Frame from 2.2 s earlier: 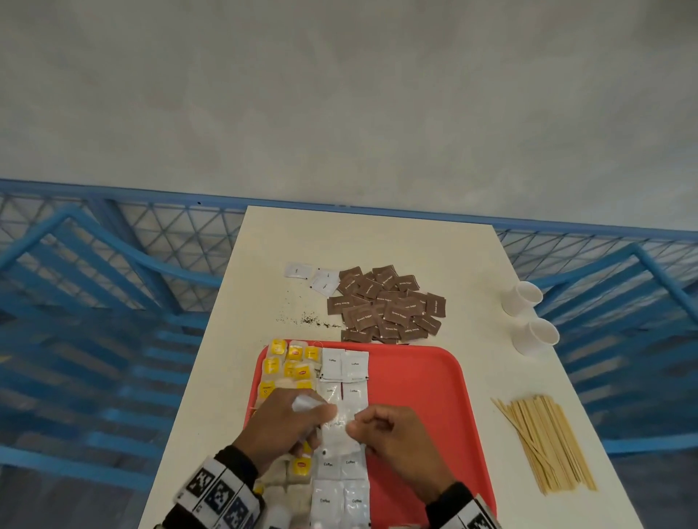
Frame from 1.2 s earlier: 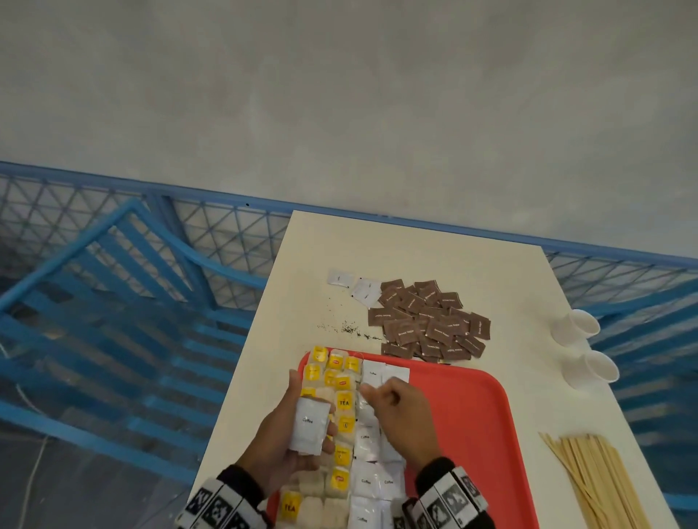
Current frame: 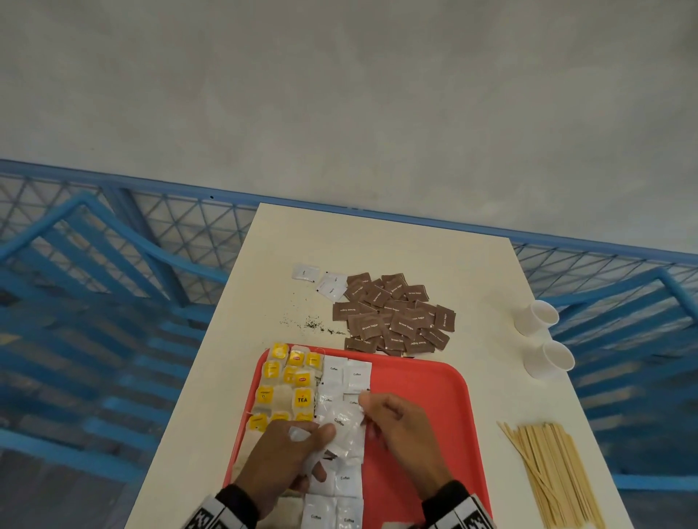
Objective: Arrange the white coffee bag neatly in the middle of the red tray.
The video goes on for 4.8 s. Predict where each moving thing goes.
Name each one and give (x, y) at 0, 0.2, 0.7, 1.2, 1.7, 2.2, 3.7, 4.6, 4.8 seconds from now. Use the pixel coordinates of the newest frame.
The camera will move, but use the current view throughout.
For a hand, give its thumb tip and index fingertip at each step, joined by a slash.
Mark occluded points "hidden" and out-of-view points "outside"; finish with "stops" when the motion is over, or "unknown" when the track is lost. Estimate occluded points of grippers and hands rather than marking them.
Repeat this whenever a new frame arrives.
white coffee packet: (345, 420) (347, 436) (355, 406) stops
white coffee packet: (304, 442) (309, 451) (275, 452) (303, 433) (347, 453) (336, 447) hidden hidden hidden
small bunch of white coffee packets: (332, 285) (332, 285) (332, 285) (332, 285) (332, 285) (332, 285) (330, 280) (413, 311) (410, 333)
left hand: (338, 426)/(330, 454) (343, 435)/(342, 462) (284, 415)/(300, 432) (302, 389)/(336, 401) (330, 438)/(326, 451) (298, 449)/(280, 471) (294, 278)/(284, 286) (312, 285)/(301, 279) (319, 289)/(322, 283)
right hand: (360, 399)/(358, 412) (345, 431)/(360, 455) (357, 403)/(367, 410) (311, 426)/(324, 448) (369, 440)/(369, 467) (350, 443)/(355, 467) (338, 280)/(341, 276) (410, 314)/(408, 311) (408, 333)/(401, 331)

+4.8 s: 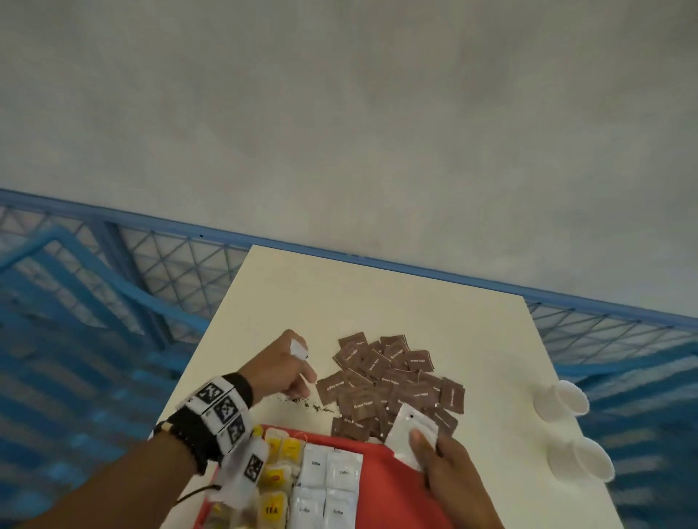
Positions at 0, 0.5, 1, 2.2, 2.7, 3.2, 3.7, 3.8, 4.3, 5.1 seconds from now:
white coffee packet: (299, 351) outside outside outside (289, 522) outside outside outside outside outside
small bunch of white coffee packets: (411, 435) outside outside outside (327, 509) outside outside outside hidden hidden
left hand: (303, 363)/(307, 355) outside outside outside (313, 503)/(321, 511) outside outside outside outside outside
right hand: (409, 431)/(400, 426) outside outside outside (341, 523)/(342, 527) outside outside outside outside outside

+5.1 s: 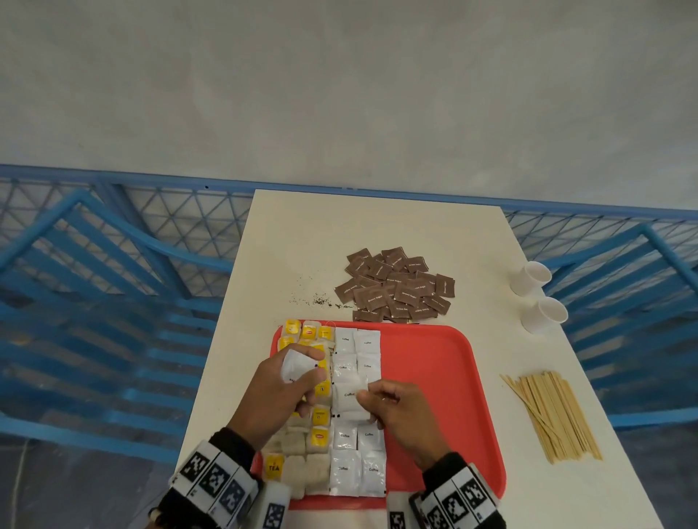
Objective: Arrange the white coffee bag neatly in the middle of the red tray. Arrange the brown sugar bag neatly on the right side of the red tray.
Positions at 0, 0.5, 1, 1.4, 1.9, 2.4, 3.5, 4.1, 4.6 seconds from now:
white coffee packet: (298, 366) (284, 419) (312, 430) (326, 412) (319, 419) (370, 397) hidden hidden hidden
white coffee packet: (351, 399) (343, 433) hidden hidden hidden (344, 435) stops
left hand: (321, 370)/(322, 360) (301, 420)/(306, 420) (318, 384)/(336, 403) (314, 409)/(307, 416) (318, 395)/(317, 405) (322, 366)/(313, 389) (351, 466)/(351, 435) (352, 361)/(328, 374) (359, 303)/(358, 309)
right hand: (359, 395)/(362, 407) (349, 439)/(359, 445) (312, 411)/(323, 425) (329, 402)/(338, 415) (326, 401)/(325, 402) (374, 391)/(377, 397) (363, 449)/(361, 443) (441, 397)/(455, 416) (427, 294)/(433, 299)

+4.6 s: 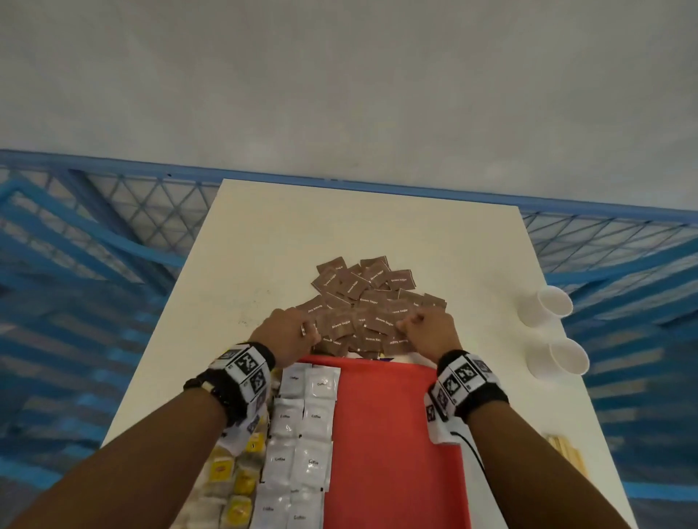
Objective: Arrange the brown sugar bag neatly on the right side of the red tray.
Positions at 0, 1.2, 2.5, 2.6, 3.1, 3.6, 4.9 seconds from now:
stack of brown sugar packets: (315, 311) (319, 307) (307, 347) (315, 349) (285, 424) (258, 506) outside
small bunch of brown sugar packets: (401, 319) (393, 317) (377, 308) (361, 326) (308, 410) hidden hidden
brown sugar packet: hidden hidden hidden hidden hidden (303, 442) outside
left hand: (314, 334)/(309, 343) (326, 286)/(332, 296) (313, 300)/(334, 326) (314, 296)/(353, 324) (304, 390)/(314, 391) (291, 520)/(309, 478) (278, 506)/(256, 526)
right hand: (404, 324)/(407, 334) (393, 333)/(393, 326) (367, 313)/(364, 310) (346, 332)/(344, 327) (309, 426)/(315, 400) (327, 444)/(328, 455) (311, 513)/outside

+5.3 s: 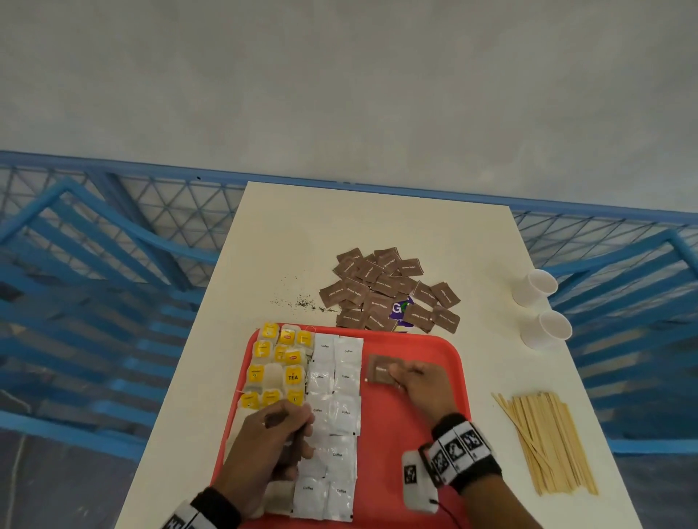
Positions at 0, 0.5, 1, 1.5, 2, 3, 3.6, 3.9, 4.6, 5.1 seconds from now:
stack of brown sugar packets: (288, 438) (282, 434) (296, 415) (308, 418) (318, 423) (283, 440) (280, 441) (304, 414) (325, 429) (326, 417)
brown sugar packet: (383, 370) (375, 350) stops
brown sugar packet: hidden hidden (316, 406) (353, 414) (367, 418) (403, 350) stops
brown sugar packet: hidden hidden hidden hidden hidden hidden hidden hidden (355, 429) (335, 416)
left hand: (311, 410)/(313, 428) (303, 400)/(309, 419) (311, 413)/(321, 389) (340, 381)/(334, 401) (350, 418)/(347, 435) (309, 411)/(309, 429) (287, 389)/(310, 415) (315, 416)/(329, 392) (329, 376)/(374, 413) (322, 379)/(348, 393)
right hand: (391, 367)/(390, 374) (381, 343)/(389, 353) (348, 375)/(350, 382) (372, 393)/(360, 415) (374, 425)/(372, 430) (415, 346)/(422, 349) (396, 357)/(386, 343) (357, 377)/(354, 377) (356, 401)/(355, 408) (310, 441)/(339, 423)

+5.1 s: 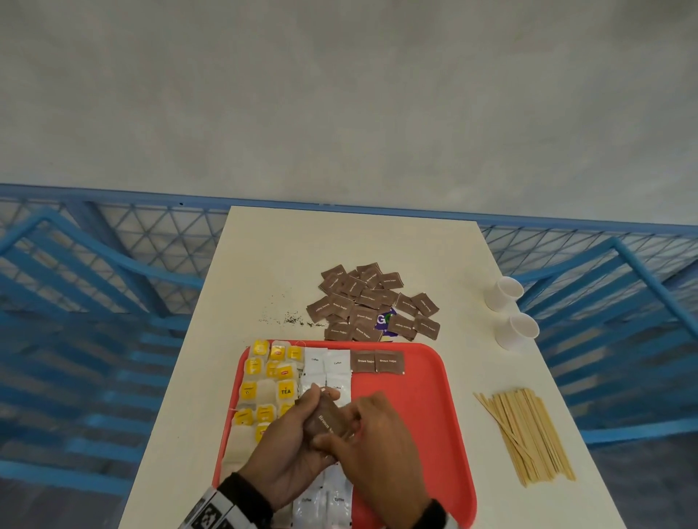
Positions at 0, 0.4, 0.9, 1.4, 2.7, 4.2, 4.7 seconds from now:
stack of brown sugar packets: (325, 421) (324, 424) (312, 424) (317, 425) (283, 445) (308, 410) (329, 420)
brown sugar packet: (333, 419) (331, 423) (349, 416) (349, 423) (368, 385) stops
brown sugar packet: hidden hidden hidden hidden hidden (343, 417) (366, 424)
left hand: (319, 385)/(344, 397) (324, 383)/(336, 399) (331, 379)/(347, 408) (344, 395)/(346, 406) (316, 437)/(311, 440) (339, 424)/(330, 412) (361, 439)/(346, 443)
right hand: (311, 445)/(336, 426) (335, 422)/(348, 431) (357, 392)/(359, 400) (349, 400)/(352, 409) (374, 383)/(380, 388) (354, 401)/(355, 416) (378, 408)/(372, 419)

